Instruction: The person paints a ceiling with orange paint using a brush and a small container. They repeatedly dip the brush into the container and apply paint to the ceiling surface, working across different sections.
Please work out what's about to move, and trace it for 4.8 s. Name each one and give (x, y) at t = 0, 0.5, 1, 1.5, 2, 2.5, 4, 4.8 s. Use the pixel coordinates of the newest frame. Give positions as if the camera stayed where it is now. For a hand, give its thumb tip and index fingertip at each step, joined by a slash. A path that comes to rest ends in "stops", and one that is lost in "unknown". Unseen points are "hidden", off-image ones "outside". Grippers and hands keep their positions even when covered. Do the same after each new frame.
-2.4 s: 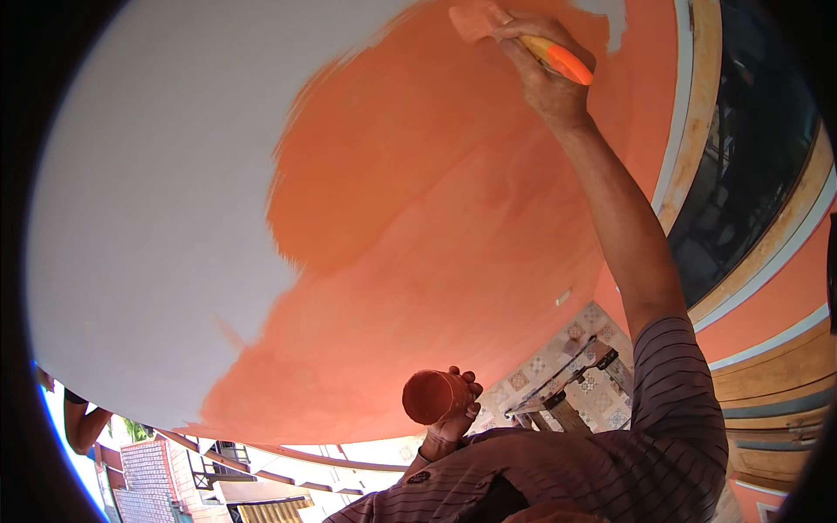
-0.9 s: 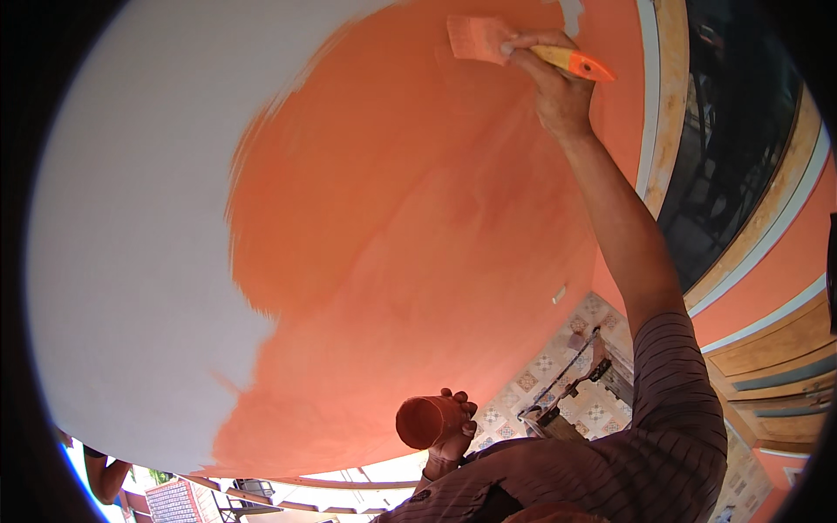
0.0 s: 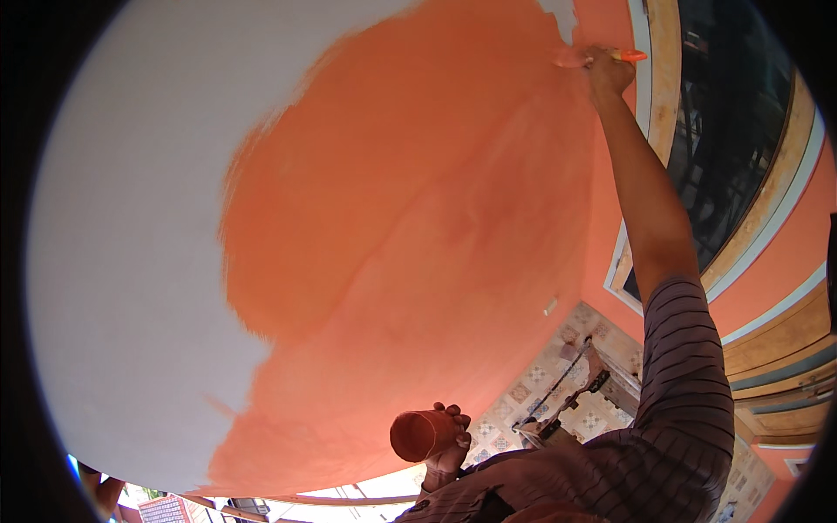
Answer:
paintbrush with yellow and orange handle: (599, 56) (580, 65) (426, 198) (563, 86) (554, 39) (511, 80) (503, 132) (587, 35)
right hand: (589, 43)/(591, 49) (569, 54)/(574, 56) (408, 213)/(411, 211) (548, 69)/(557, 70) (532, 23)/(542, 20) (495, 75)/(496, 73) (498, 124)/(497, 122) (564, 24)/(565, 20)

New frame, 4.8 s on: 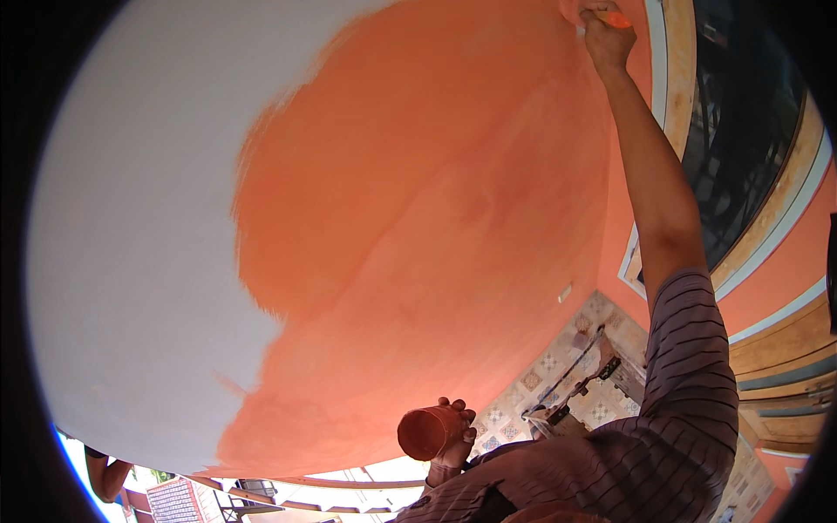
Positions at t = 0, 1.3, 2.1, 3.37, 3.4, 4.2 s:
paintbrush with yellow and orange handle: (594, 13) (407, 164) (323, 185) (489, 78) (502, 72) (499, 69)
small round orange paint cup: (428, 433) (428, 436) (429, 436) (423, 451) (422, 450) (421, 434)
left hand: (420, 421)/(441, 400) (419, 428)/(441, 408) (417, 433)/(439, 411) (414, 442)/(435, 424) (414, 443)/(435, 426) (411, 426)/(435, 406)
right hand: (570, 2)/outside (404, 160)/(406, 167) (321, 193)/(326, 201) (441, 115)/(441, 115) (455, 80)/(455, 78) (486, 76)/(484, 78)

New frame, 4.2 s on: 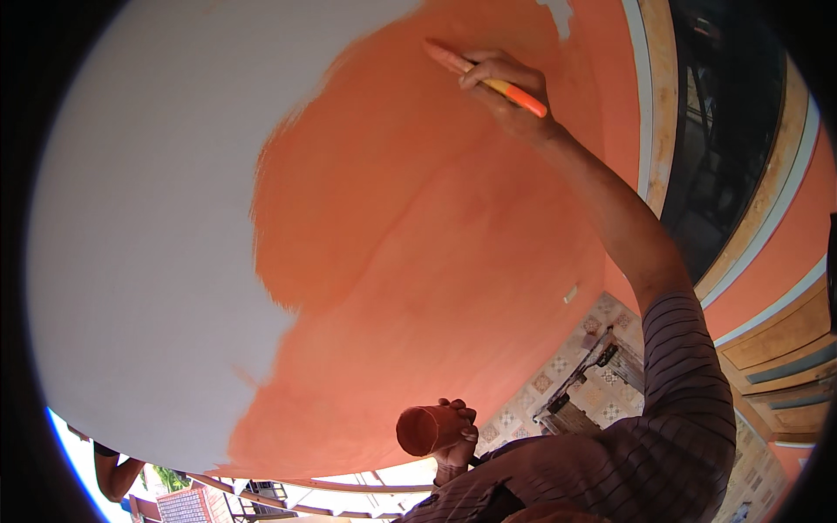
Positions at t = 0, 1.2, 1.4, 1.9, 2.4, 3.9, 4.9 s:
paintbrush with yellow and orange handle: (484, 77) (477, 196) (532, 132) (426, 259) (404, 291) (706, 348) (603, 280)
small round orange paint cup: (426, 430) (430, 429) (431, 431) (435, 426) (434, 428) (473, 420) (444, 417)
left hand: (417, 423)/(440, 402) (423, 419)/(444, 401) (423, 421)/(446, 400) (427, 418)/(450, 398) (423, 422)/(443, 405) (446, 410)/(473, 397) (421, 422)/(440, 401)
right hand: (472, 85)/(469, 87) (470, 199)/(467, 203) (520, 137)/(519, 138) (427, 262)/(423, 267) (405, 295)/(398, 299) (696, 353)/(698, 338) (604, 296)/(591, 260)

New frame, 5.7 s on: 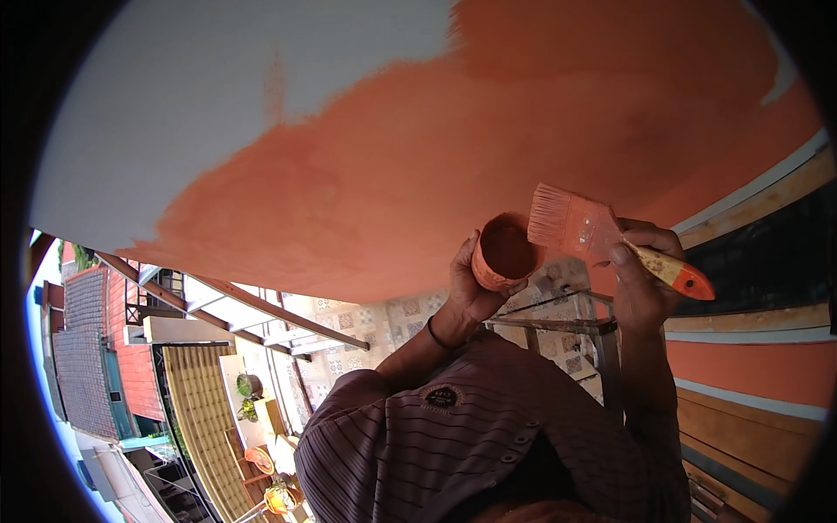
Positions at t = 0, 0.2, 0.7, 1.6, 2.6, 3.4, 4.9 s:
paintbrush with yellow and orange handle: (620, 243) (617, 232) (563, 159) (601, 239) (557, 247) (586, 257) (574, 269)
small round orange paint cup: (507, 251) (507, 254) (489, 258) (502, 252) (516, 261) (518, 262) (518, 269)
left hand: (467, 233)/(503, 227) (469, 235)/(503, 229) (453, 242)/(486, 236) (461, 230)/(498, 220) (476, 231)/(514, 230) (476, 235)/(514, 234) (478, 240)/(515, 241)
right hand: (617, 249)/(631, 237) (615, 233)/(627, 223) (561, 145)/(572, 144) (592, 241)/(601, 221) (539, 251)/(544, 242) (574, 256)/(581, 245) (561, 262)/(568, 253)

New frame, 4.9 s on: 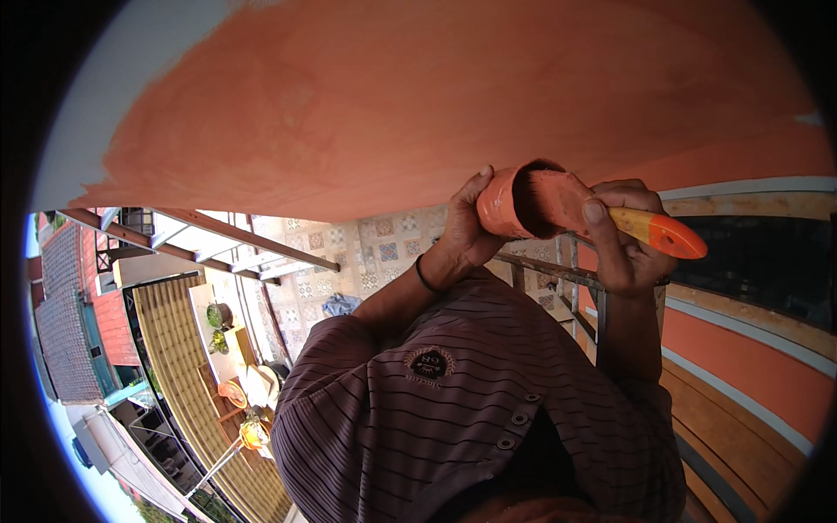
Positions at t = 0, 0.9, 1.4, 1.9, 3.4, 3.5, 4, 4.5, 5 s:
paintbrush with yellow and orange handle: (605, 217) (600, 218) (598, 219) (598, 219) hidden (594, 218) (595, 218) (598, 221) (594, 203)
small round orange paint cup: (522, 201) (519, 203) (517, 203) (517, 203) hidden hidden (517, 204) (517, 204) (506, 194)

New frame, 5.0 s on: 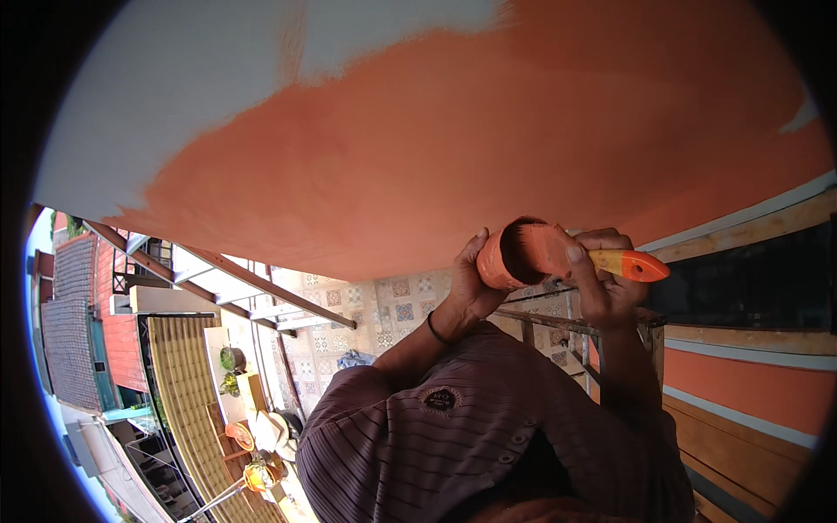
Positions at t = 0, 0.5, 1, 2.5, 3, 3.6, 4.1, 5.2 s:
paintbrush with yellow and orange handle: (586, 258) (580, 222) (583, 210) outside outside (564, 7) (641, 24) (468, 91)
small round orange paint cup: (514, 255) (507, 244) (501, 228) (491, 251) (460, 246) (433, 263) (441, 263) (427, 270)
left hand: (475, 226)/(513, 228) (467, 220)/(507, 218) (473, 207)/(512, 206) (458, 237)/(485, 232) (427, 239)/(455, 228) (399, 262)/(431, 243) (408, 260)/(438, 244) (398, 268)/(429, 247)
right hand: (574, 251)/(583, 246) (596, 215)/(594, 210) (599, 209)/(595, 198) outside outside (565, 4)/(576, 3) (631, 19)/(647, 22) (475, 94)/(476, 86)

